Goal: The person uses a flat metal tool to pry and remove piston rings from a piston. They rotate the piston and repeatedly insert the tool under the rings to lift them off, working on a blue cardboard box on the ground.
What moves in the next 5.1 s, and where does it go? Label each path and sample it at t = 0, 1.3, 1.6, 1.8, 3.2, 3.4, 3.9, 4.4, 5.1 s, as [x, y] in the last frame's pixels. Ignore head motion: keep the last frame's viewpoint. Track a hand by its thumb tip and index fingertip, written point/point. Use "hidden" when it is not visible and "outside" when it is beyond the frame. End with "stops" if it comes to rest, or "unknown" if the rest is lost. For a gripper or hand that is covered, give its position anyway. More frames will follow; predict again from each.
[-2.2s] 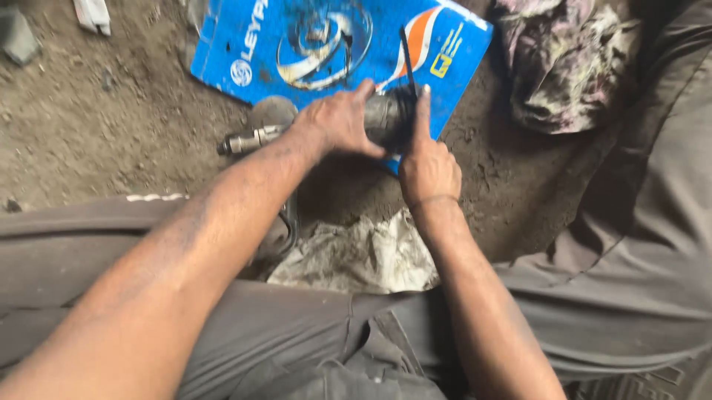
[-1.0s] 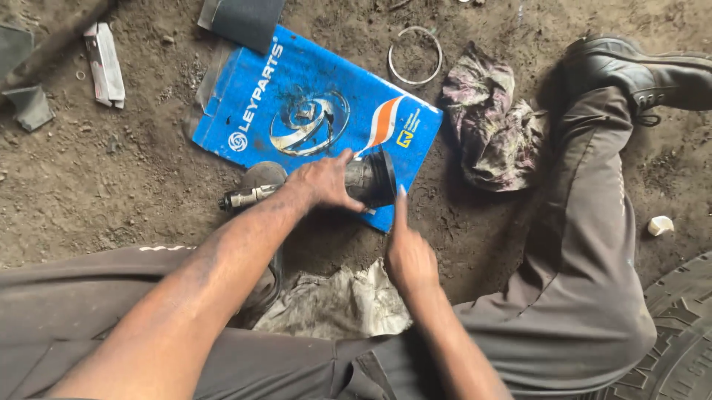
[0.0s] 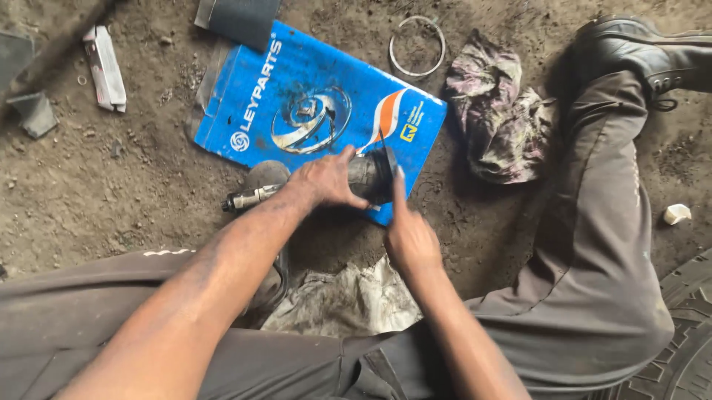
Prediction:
piston with connecting rod: [363, 176] [353, 177] [368, 178] [358, 175] [362, 156] [365, 165] stops
flat metal blade tool: [392, 164] [387, 190] [394, 165] [389, 167] [387, 131] [402, 193] [403, 162] [393, 145] [405, 189]
left hand: [368, 205]/[351, 143] [355, 216]/[336, 156] [370, 212]/[348, 145] [360, 208]/[342, 149] [362, 198]/[346, 141] [362, 196]/[346, 137] [365, 198]/[349, 140] [368, 197]/[352, 142] [368, 192]/[350, 135]
right hand: [402, 223]/[410, 170] [391, 219]/[400, 172] [395, 223]/[405, 177] [395, 227]/[404, 177] [394, 202]/[408, 151] [405, 238]/[415, 186] [402, 220]/[414, 173] [397, 203]/[413, 152] [411, 227]/[421, 173]

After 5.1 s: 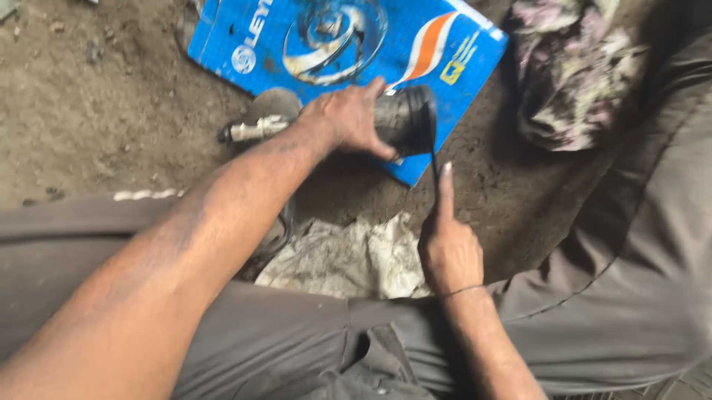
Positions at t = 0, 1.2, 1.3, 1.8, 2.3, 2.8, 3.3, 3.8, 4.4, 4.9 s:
piston with connecting rod: [392, 120] [387, 119] [393, 116] [385, 111] [370, 107] [349, 113] [370, 121] [375, 121] [378, 132] [383, 118]
flat metal blade tool: [434, 156] [429, 135] [436, 143] [473, 170] [458, 129] [430, 129] [412, 123] [404, 83] [419, 158] [417, 111]
left hand: [389, 155]/[375, 84] [392, 154]/[378, 84] [390, 159]/[376, 88] [387, 153]/[367, 84] [380, 150]/[348, 74] [364, 128]/[319, 100] [376, 160]/[344, 94] [371, 163]/[356, 102] [373, 161]/[365, 93] [378, 161]/[375, 88]
right hand: [435, 199]/[455, 138] [431, 192]/[449, 132] [434, 205]/[450, 143] [453, 223]/[488, 176] [462, 184]/[468, 180] [439, 185]/[443, 162] [432, 208]/[438, 163] [414, 167]/[421, 112] [429, 216]/[428, 161] [423, 186]/[424, 125]

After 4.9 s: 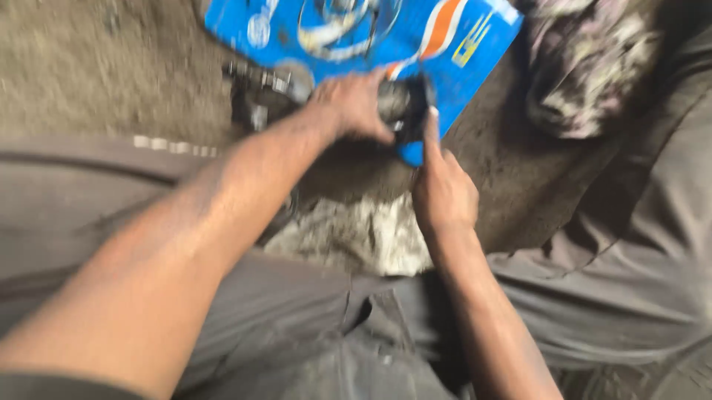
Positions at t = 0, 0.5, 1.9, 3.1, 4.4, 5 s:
flat metal blade tool: [428, 100] [417, 60] [425, 104] [424, 81] [435, 113] [436, 90]
right hand: [430, 176]/[435, 115] [431, 145]/[435, 84] [437, 179]/[437, 114] [438, 161]/[439, 96] [456, 180]/[462, 118] [413, 178]/[432, 119]

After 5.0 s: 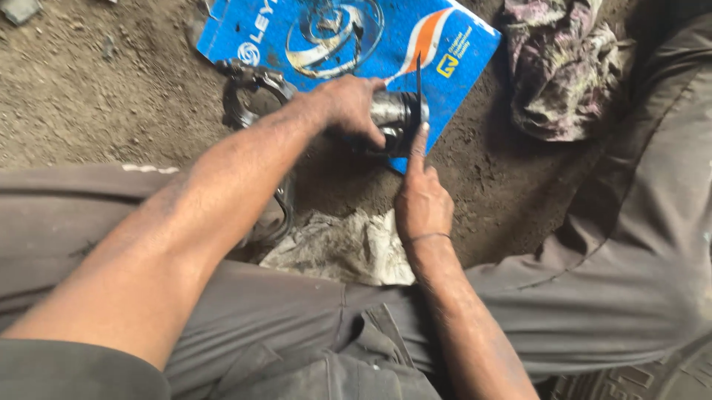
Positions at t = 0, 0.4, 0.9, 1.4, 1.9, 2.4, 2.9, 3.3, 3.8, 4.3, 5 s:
piston with connecting rod: [386, 118] [382, 114] [404, 86] [399, 77] [405, 74] [409, 73] [406, 72] [408, 70] [401, 75] [399, 70] [396, 79]
flat metal blade tool: [421, 104] [417, 109] [438, 78] [428, 55] [436, 26] [438, 46] [434, 68] [435, 60] [429, 88] [429, 42] [426, 94]
left hand: [378, 149]/[380, 91] [377, 139]/[377, 90] [389, 129]/[401, 42] [400, 65]/[406, 22] [399, 105]/[417, 34] [402, 99]/[419, 24] [400, 112]/[410, 27] [401, 108]/[406, 26] [395, 112]/[400, 36] [394, 107]/[397, 58] [394, 104]/[396, 52]
right hand: [403, 187]/[418, 130] [428, 190]/[446, 130] [409, 159]/[439, 99] [436, 135]/[451, 75] [425, 96]/[447, 37] [442, 123]/[452, 62] [427, 142]/[440, 76] [427, 142]/[446, 77] [423, 163]/[438, 100] [411, 124]/[434, 69] [418, 170]/[437, 111]

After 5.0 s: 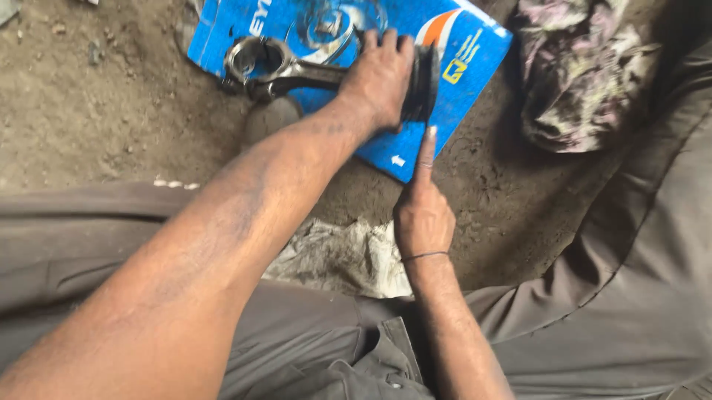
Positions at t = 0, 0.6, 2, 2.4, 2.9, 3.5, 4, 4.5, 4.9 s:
piston with connecting rod: [396, 83] [395, 84] [397, 80] [402, 74] [401, 73] [410, 87] [411, 88] [405, 94] [405, 92]
flat metal blade tool: [431, 102] [432, 46] [429, 106] [493, 197] [453, 197] [460, 104] [444, 97] [437, 103] [439, 109]
left hand: [393, 110]/[397, 55] [393, 96]/[403, 52] [397, 109]/[400, 41] [397, 121]/[397, 38] [395, 128]/[394, 57] [414, 140]/[412, 49] [412, 142]/[418, 44] [412, 134]/[419, 35] [411, 135]/[417, 40]
right hand: [420, 182]/[441, 121] [421, 121]/[449, 59] [422, 190]/[446, 125] [491, 236]/[505, 220] [477, 229]/[480, 211] [472, 183]/[486, 134] [443, 171]/[459, 116] [431, 177]/[445, 113] [434, 174]/[451, 116]

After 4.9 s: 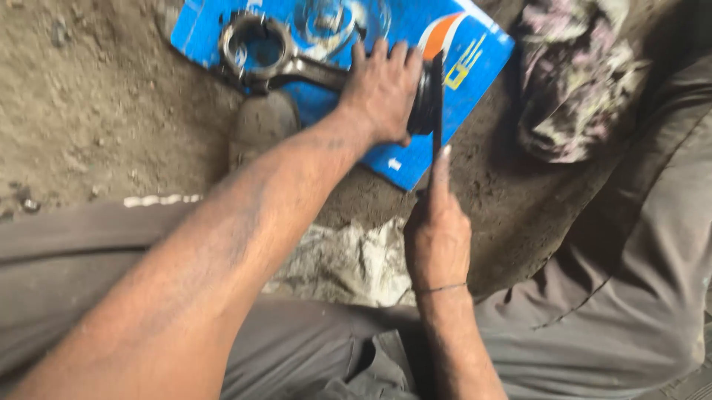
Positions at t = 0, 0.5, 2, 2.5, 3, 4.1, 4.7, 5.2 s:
flat metal blade tool: [437, 116] [445, 92] [446, 64] [445, 69] [442, 87] [456, 144] [437, 122] [447, 98]
right hand: [430, 182]/[450, 124] [432, 181]/[453, 120] [433, 158]/[453, 98] [436, 164]/[455, 103] [432, 185]/[446, 122] [441, 186]/[459, 163] [423, 183]/[453, 137] [446, 165]/[458, 102]

